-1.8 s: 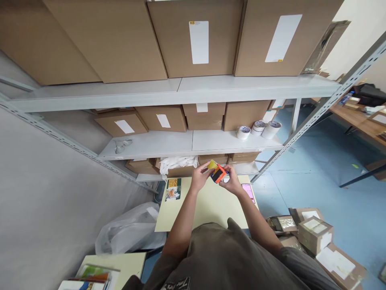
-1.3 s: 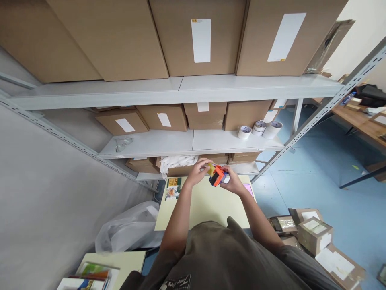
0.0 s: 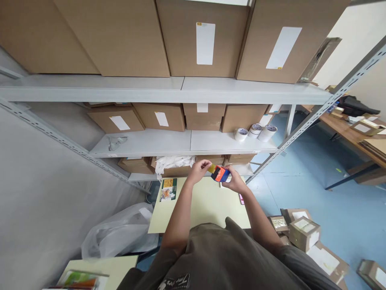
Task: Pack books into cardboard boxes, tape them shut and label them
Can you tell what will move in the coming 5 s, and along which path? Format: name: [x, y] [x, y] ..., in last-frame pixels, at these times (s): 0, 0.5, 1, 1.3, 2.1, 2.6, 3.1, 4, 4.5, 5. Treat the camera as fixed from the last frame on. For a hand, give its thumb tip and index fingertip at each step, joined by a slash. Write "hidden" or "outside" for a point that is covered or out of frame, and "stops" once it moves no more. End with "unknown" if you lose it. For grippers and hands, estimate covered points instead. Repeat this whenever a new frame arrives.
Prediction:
orange and blue tape dispenser: [221, 174] [217, 174] [218, 176] [216, 175] [215, 175] [215, 178] [217, 185] [232, 207] [238, 209] [238, 209]
left hand: [212, 165]/[211, 166] [210, 164]/[209, 167] [210, 167]/[210, 163] [208, 167]/[208, 162] [202, 167]/[207, 161] [197, 170]/[202, 169] [194, 173]/[196, 167] [210, 201]/[208, 191] [197, 215]/[197, 205] [144, 270]/[140, 259]
right hand: [223, 182]/[221, 170] [221, 182]/[220, 171] [221, 184]/[219, 172] [221, 183]/[218, 172] [214, 184]/[216, 171] [215, 187]/[217, 177] [219, 191]/[219, 182] [229, 209]/[232, 206] [224, 206]/[224, 204] [187, 225]/[185, 217]

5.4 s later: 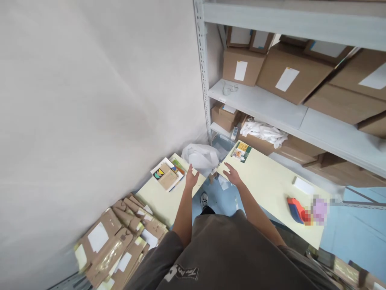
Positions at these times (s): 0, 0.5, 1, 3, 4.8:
white foam wrapping sheet: hidden hidden hidden [277, 175] [259, 170]
left hand: [198, 171]/[192, 164] [193, 164]/[189, 163] [187, 159]/[187, 158] [202, 150]/[196, 147] unknown
right hand: [222, 171]/[222, 163] [200, 169]/[201, 159] [196, 156]/[197, 157] [287, 171]/[277, 162] [283, 188]/[284, 186]

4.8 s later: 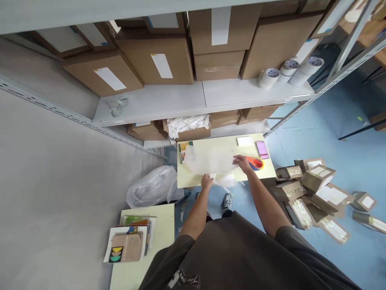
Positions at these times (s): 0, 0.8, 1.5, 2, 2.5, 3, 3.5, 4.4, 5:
green and yellow book: [186, 151] [186, 151] [186, 151] [186, 151] [186, 151] [186, 151] [176, 154] [202, 170] [194, 167]
white foam wrapping sheet: [210, 160] [210, 167] [214, 170] [221, 169] [218, 169] [223, 168] [223, 168] [223, 168] [216, 165]
white foam wrapping sheet: hidden [126, 190] [142, 183] stops
right hand: [233, 161]/[234, 158] [227, 160]/[230, 159] [230, 168]/[233, 166] [239, 169]/[240, 165] [222, 173]/[225, 162] [198, 161]/[199, 155] [182, 162]/[181, 157] [210, 172]/[211, 166] [200, 179]/[198, 170]

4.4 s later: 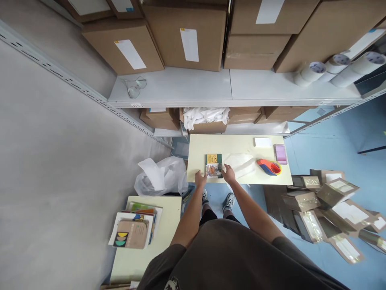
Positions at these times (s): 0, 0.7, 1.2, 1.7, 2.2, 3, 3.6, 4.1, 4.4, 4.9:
green and yellow book: [213, 166] [205, 162] [206, 159] [217, 160] [220, 161] [231, 160] [232, 162] [207, 151] [195, 145] [200, 148]
white foam wrapping sheet: [236, 166] [227, 163] [225, 164] [227, 162] [226, 163] [231, 161] [231, 163] [207, 153] [196, 147] [200, 149]
left hand: [205, 174]/[200, 170] [199, 169]/[198, 168] [203, 169]/[204, 164] [217, 173]/[218, 165] [215, 170]/[215, 164] [237, 167]/[233, 163] [229, 167]/[227, 164] [204, 157]/[202, 153] [193, 152]/[192, 147] [187, 155]/[184, 150]
right hand: [222, 170]/[223, 163] [211, 175]/[208, 165] [205, 162]/[205, 163] [224, 162]/[224, 165] [223, 169]/[222, 163] [238, 167]/[235, 164] [237, 168]/[236, 164] [213, 156]/[212, 153] [199, 150]/[199, 148] [206, 152]/[206, 147]

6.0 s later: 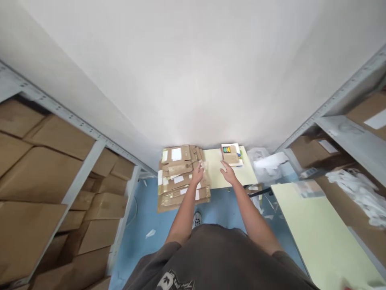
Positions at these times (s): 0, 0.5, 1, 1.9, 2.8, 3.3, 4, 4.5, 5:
small cardboard box with white label: [176, 158] [175, 159] [166, 161] [192, 149] [363, 211] [349, 211] [333, 217] [347, 224] [364, 234]
left hand: [204, 167]/[202, 162] [170, 172]/[167, 169] [159, 176]/[156, 176] [178, 163]/[177, 158] [324, 198]/[320, 187] [317, 196]/[316, 191] [317, 210]/[315, 203] [350, 212]/[347, 199] [353, 213]/[355, 205]
right hand: [220, 169]/[219, 161] [185, 173]/[186, 166] [179, 170]/[181, 166] [208, 162]/[211, 156] [370, 251]/[380, 244] [347, 240]/[354, 239] [308, 228]/[320, 221] unknown

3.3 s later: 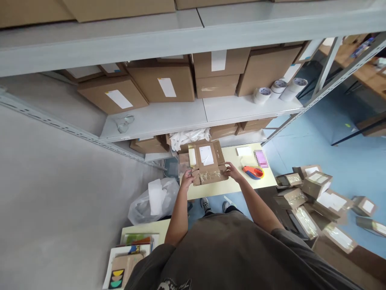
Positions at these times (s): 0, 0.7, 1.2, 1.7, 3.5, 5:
small cardboard box with white label: [207, 162] [211, 166] [216, 164] [221, 161] [218, 166] [217, 171]
left hand: [196, 177]/[193, 171] [207, 178]/[203, 174] [208, 158]/[198, 153] [208, 160]/[202, 151] unknown
right hand: [226, 174]/[224, 164] [221, 188]/[215, 175] unknown

